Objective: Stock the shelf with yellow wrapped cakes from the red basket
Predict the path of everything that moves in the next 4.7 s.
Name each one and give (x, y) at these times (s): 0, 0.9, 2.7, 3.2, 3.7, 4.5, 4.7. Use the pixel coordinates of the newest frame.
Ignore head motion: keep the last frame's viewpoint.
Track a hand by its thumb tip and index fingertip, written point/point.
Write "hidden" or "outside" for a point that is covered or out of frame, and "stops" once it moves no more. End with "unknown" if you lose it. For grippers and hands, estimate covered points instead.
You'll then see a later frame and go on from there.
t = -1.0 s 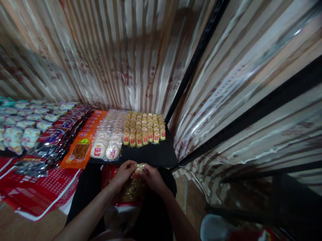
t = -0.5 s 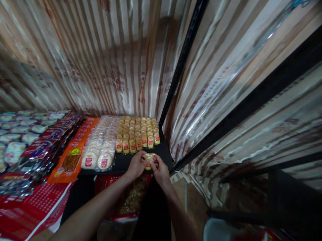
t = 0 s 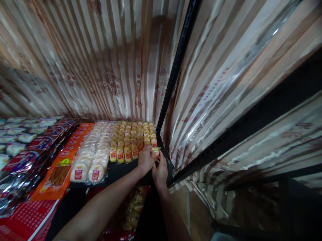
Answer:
yellow wrapped cake: hidden hidden hidden hidden (106, 203) (98, 205) (101, 206)
left hand: (153, 154)/(154, 149) (152, 155)/(155, 153) (109, 208)/(113, 206) unknown
right hand: (155, 160)/(160, 151) (155, 153)/(158, 146) (112, 202)/(108, 201) (105, 196)/(102, 199) (108, 195)/(104, 198) (113, 207)/(108, 198) (113, 208)/(108, 196)

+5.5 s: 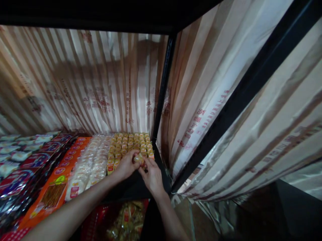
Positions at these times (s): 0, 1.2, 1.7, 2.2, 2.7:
yellow wrapped cake: (139, 159) (155, 136) (154, 137) stops
left hand: (138, 162)/(140, 153) (154, 133)/(158, 131) (153, 137)/(156, 135) (153, 136)/(154, 134) (153, 145)/(155, 147)
right hand: (141, 167)/(141, 157) (157, 141)/(157, 137) (155, 142)/(154, 138) (155, 140)/(154, 138) (157, 145)/(156, 143)

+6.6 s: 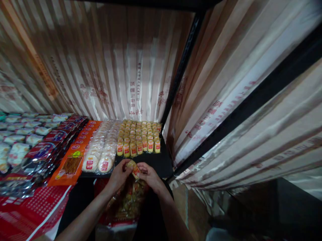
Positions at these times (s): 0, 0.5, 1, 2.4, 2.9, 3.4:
yellow wrapped cake: (134, 169) (151, 142) (164, 128) (161, 130) stops
left hand: (131, 166)/(131, 162) (150, 143)/(151, 136) (162, 127)/(166, 124) (160, 128)/(162, 127) (160, 128)/(161, 128) (161, 130)/(162, 131)
right hand: (136, 175)/(136, 168) (154, 147)/(154, 142) (167, 132)/(167, 128) (163, 132)/(161, 130) stops

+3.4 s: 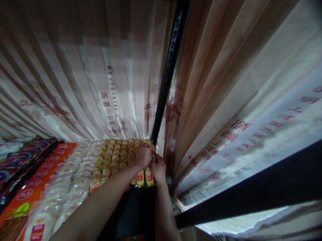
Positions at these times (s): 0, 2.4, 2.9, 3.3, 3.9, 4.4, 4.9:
yellow wrapped cake: hidden hidden hidden outside outside (129, 219) (152, 175)
right hand: (154, 155)/(151, 153) outside outside outside outside (131, 226)/(130, 205) (155, 184)/(158, 172)

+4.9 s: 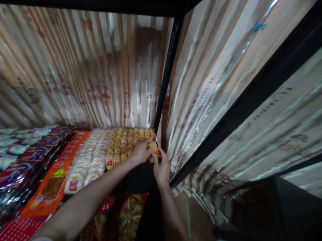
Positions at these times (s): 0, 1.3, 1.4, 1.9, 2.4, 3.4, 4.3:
yellow wrapped cake: (154, 149) (158, 139) (157, 139) (156, 139) stops
left hand: (152, 149)/(152, 144) (156, 138)/(158, 136) (156, 138)/(157, 137) (155, 138)/(156, 137) (154, 136)/(155, 135) (154, 151)/(156, 152) (108, 221)/(112, 219)
right hand: (156, 155)/(158, 148) (160, 143)/(160, 140) (159, 144)/(159, 140) (158, 143)/(157, 140) (157, 142)/(154, 140) (154, 151)/(153, 149) (112, 219)/(109, 221)

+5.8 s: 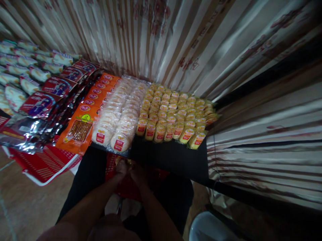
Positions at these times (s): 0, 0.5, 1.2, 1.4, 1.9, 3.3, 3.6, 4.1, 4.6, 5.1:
yellow wrapped cake: hidden (126, 168) (147, 176) (163, 166) (219, 140) (214, 122) (215, 122) (214, 123) (216, 126) (216, 126)

